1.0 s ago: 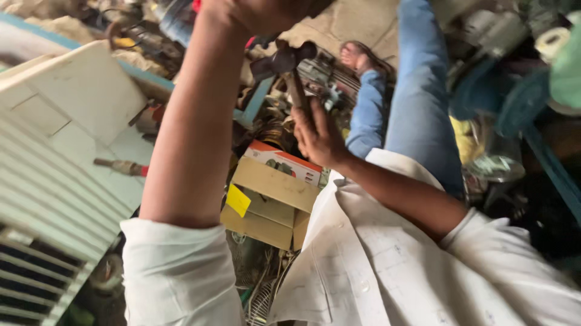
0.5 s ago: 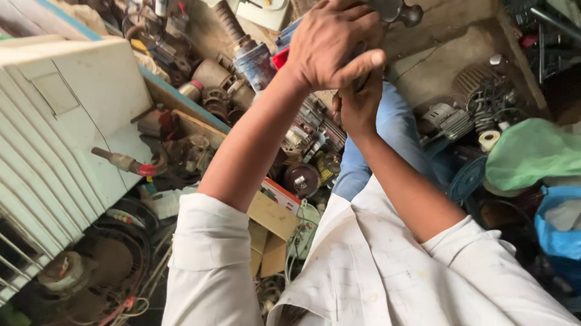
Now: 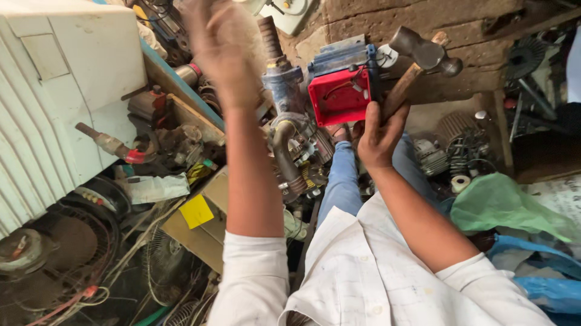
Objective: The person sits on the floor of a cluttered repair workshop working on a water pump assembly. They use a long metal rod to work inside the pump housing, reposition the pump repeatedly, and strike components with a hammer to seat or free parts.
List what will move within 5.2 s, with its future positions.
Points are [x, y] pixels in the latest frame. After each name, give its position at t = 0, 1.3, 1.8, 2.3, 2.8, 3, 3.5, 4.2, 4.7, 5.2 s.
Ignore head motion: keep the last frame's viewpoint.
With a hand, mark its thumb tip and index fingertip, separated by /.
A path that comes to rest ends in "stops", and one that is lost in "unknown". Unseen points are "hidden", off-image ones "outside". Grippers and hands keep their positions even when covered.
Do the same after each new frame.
wooden-handled ball-peen hammer: [414, 71] [360, 77] [398, 98] [424, 90] [346, 57] [315, 44] [421, 62] [333, 50] [501, 60] [313, 124]
blue water pump with red terminal box: [316, 89] [329, 97] [328, 97] [327, 102] [326, 103] [314, 107] [328, 102] [321, 109] [334, 95] [362, 63]
left hand: [239, 42]/outside [300, 78]/[310, 78] [293, 83]/[307, 87] [286, 86]/[301, 88] [284, 88]/[301, 82] [281, 93]/[298, 84] [286, 93]/[301, 84] [284, 102]/[299, 92] [283, 95]/[304, 84] [333, 85]/[294, 68]
right hand: [370, 107]/[384, 96] [360, 80]/[363, 86] [375, 79]/[378, 87] [401, 57]/[397, 70] [366, 66]/[361, 79] [331, 72]/[331, 88] [374, 47]/[377, 65] [365, 92]/[362, 53] [489, 107]/[521, 66] [326, 161]/[331, 121]

